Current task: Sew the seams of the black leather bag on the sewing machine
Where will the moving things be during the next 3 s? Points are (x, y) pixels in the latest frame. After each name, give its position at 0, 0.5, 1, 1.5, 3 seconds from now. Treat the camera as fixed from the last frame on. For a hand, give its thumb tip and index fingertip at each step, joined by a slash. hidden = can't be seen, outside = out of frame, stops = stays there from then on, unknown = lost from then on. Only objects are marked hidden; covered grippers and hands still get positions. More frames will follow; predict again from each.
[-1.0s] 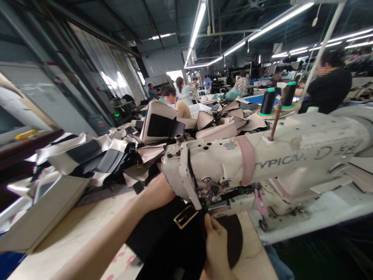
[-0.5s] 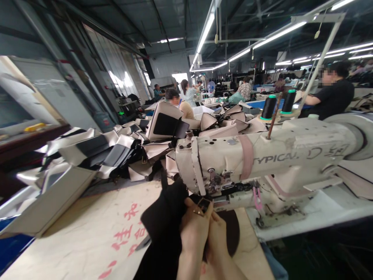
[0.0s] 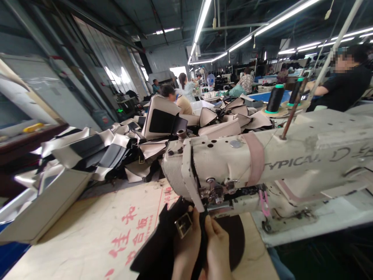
black leather bag with cream panel and gold buckle: (164, 249) (162, 245) (159, 245) (154, 256) (158, 247)
right hand: (206, 217)/(199, 217) (206, 214)/(200, 213) (207, 215)/(200, 216) (205, 218)/(199, 219) (330, 219)/(332, 202)

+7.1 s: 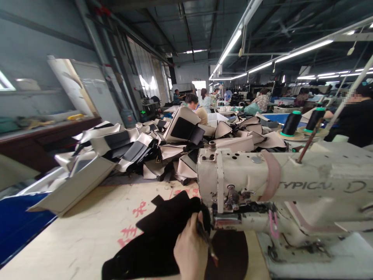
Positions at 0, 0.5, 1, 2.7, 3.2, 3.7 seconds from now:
black leather bag with cream panel and gold buckle: (157, 241) (108, 256) (102, 273) outside outside outside
left hand: (202, 222)/(200, 217) (142, 235)/(144, 242) (136, 263)/(138, 259) unknown

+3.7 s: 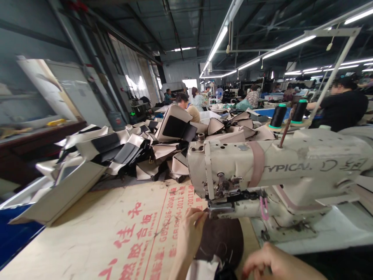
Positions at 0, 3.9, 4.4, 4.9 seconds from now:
black leather bag with cream panel and gold buckle: (214, 272) outside outside outside
left hand: (206, 214)/(208, 218) outside/(201, 262) outside (219, 260)/outside
right hand: (248, 273)/(242, 274) (229, 263)/(214, 247) outside outside

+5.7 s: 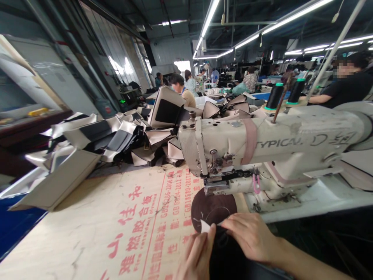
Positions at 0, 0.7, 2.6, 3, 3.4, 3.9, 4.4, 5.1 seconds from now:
black leather bag with cream panel and gold buckle: (227, 258) (226, 253) (171, 220) (174, 211) (170, 212) stops
right hand: (230, 232)/(222, 230) (226, 224)/(224, 226) (204, 189)/(198, 194) (204, 188)/(198, 191) unknown

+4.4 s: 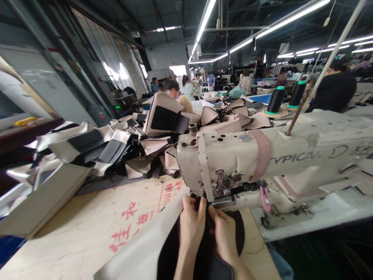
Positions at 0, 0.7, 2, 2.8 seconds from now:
black leather bag with cream panel and gold buckle: (168, 247) (170, 246) (174, 242) (170, 241)
left hand: (204, 199)/(197, 202) (204, 197)/(197, 200) (200, 193)/(197, 193) (201, 193)/(198, 193)
right hand: (212, 206)/(206, 211) (323, 208)/(326, 192) (329, 205)/(329, 188) (326, 203)/(329, 188)

